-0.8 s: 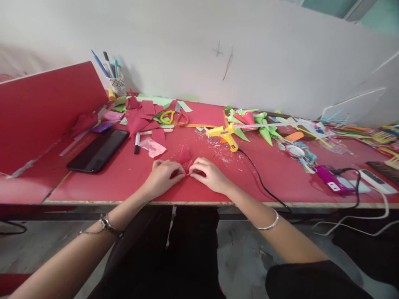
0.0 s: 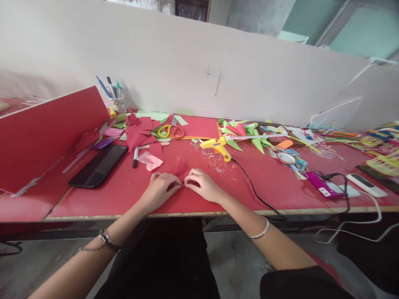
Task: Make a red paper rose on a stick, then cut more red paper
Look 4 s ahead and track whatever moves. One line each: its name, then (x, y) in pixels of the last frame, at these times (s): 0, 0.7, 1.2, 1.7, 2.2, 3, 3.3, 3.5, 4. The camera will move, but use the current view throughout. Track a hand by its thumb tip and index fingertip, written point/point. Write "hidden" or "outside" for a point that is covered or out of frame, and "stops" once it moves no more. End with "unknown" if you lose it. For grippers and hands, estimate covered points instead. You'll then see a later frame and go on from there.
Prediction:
red paper petal: (183, 178) (182, 180) (183, 179) (187, 176) (189, 169) stops
left hand: (180, 185)/(182, 186) (176, 191)/(180, 194) (177, 188)/(180, 193) (177, 183)/(179, 188) (182, 176)/(183, 180) (185, 177)/(183, 180) (182, 176)/(184, 181) (184, 176)/(184, 182) (186, 168)/(185, 172)
right hand: (186, 184)/(185, 186) (186, 186)/(184, 187) (185, 183)/(186, 187) (188, 182)/(189, 186) (192, 174)/(190, 176) (193, 176)/(194, 181) (192, 174)/(193, 179) (193, 175)/(192, 179) (196, 169)/(191, 168)

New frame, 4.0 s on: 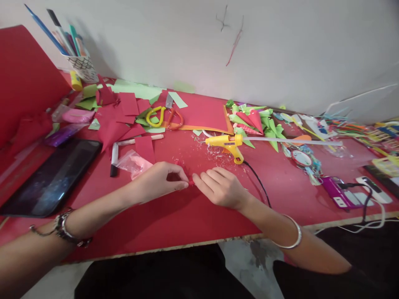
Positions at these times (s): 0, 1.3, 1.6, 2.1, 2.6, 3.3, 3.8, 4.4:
thin wooden stick: hidden (179, 119) (186, 110) (185, 119) (190, 106) (189, 115) (196, 104) (196, 103)
red paper petal: (190, 181) (187, 89) (190, 98) (191, 93) (198, 88) (198, 103) (196, 104) (195, 103)
left hand: (187, 183)/(186, 187) (192, 101)/(194, 124) (193, 108)/(187, 132) (197, 107)/(190, 131) (195, 108)/(185, 131) (196, 105)/(186, 133) (198, 107)/(182, 136) (192, 111)/(179, 125)
right hand: (202, 184)/(193, 180) (201, 87)/(198, 104) (200, 87)/(200, 102) (201, 91)/(196, 103) (208, 78)/(204, 97) (205, 89)/(198, 99) (201, 86)/(197, 100) (205, 79)/(193, 96)

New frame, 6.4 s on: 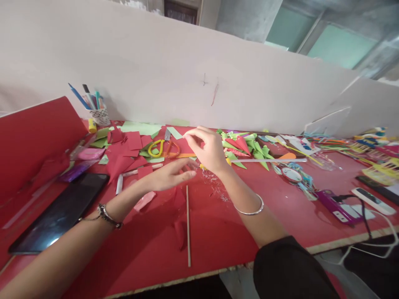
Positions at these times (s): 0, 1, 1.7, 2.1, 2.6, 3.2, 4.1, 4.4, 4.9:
thin wooden stick: (188, 226) (202, 228) (197, 222) (185, 224) (183, 221) (175, 222) (176, 220) stops
red paper petal: (180, 233) (185, 232) (172, 192) (167, 176) stops
red paper petal: (180, 198) (180, 198) (180, 198) (178, 212) (182, 212) (172, 211) (173, 210) (173, 210) (171, 213)
left hand: (196, 172)/(200, 168) (181, 227)/(182, 227) (175, 187)/(176, 177) (180, 207)/(184, 206) (176, 222)/(179, 219) (170, 221)/(174, 223) (165, 223)/(166, 227) (167, 222)/(170, 221) (168, 222)/(169, 226)
right hand: (188, 136)/(183, 142) (200, 206)/(199, 208) (214, 207)/(212, 212) (209, 213)/(205, 217) (188, 231)/(184, 225) (178, 225)/(180, 227) (180, 222)/(181, 225) (182, 221)/(182, 224) (178, 218)/(177, 218)

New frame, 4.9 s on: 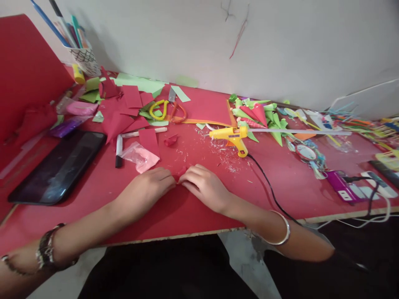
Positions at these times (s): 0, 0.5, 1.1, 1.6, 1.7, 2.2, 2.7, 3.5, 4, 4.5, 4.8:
red paper petal: (177, 179) (179, 176) (176, 178) (178, 176) (178, 176) (181, 176) (184, 176) (187, 168) (189, 167) (187, 173) (190, 169)
left hand: (172, 186)/(173, 190) (172, 181)/(176, 182) (172, 182)/(173, 185) (171, 180)/(171, 182) (171, 180)/(170, 183) (177, 179)/(178, 178) (187, 189)/(181, 205) (190, 176)/(186, 191) (189, 175)/(185, 192) (192, 186)/(183, 196) (191, 177)/(184, 193)
right hand: (182, 183)/(181, 183) (182, 180)/(182, 182) (182, 184)/(185, 187) (183, 180)/(183, 184) (183, 181)/(184, 183) (186, 177)/(186, 176) (191, 187)/(185, 181) (194, 178)/(191, 173) (195, 177)/(192, 174) (194, 184)/(192, 185) (195, 182)/(193, 183)

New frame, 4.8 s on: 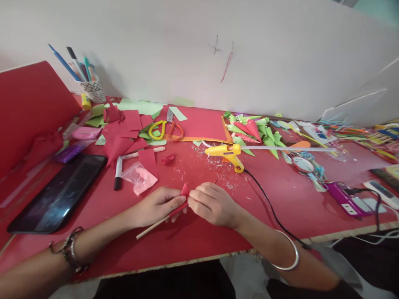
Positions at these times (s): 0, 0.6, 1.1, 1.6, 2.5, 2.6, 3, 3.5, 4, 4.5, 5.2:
thin wooden stick: (176, 211) (179, 203) (184, 199) (181, 201) hidden hidden hidden hidden hidden hidden hidden
red paper petal: (185, 192) (187, 190) (192, 197) (193, 203) (189, 200) (190, 201) (191, 197) (181, 200) (185, 207) (180, 205) (180, 205)
left hand: (187, 198)/(181, 215) (186, 195)/(187, 212) (178, 198)/(180, 207) (185, 197)/(180, 215) (182, 200)/(172, 210) (183, 199)/(172, 213) (181, 197)/(174, 203) (181, 203)/(168, 216) (170, 207)/(168, 217) (180, 208)/(163, 227) (179, 206)/(163, 229)
right hand: (192, 203)/(190, 204) (196, 196)/(192, 197) (189, 198)/(185, 192) (192, 199)/(186, 197) (189, 201)/(184, 199) (191, 200)/(184, 196) (188, 200)/(183, 200) (185, 207)/(190, 206) (185, 210)/(189, 214) (186, 205)/(192, 206) (187, 200)/(189, 197)

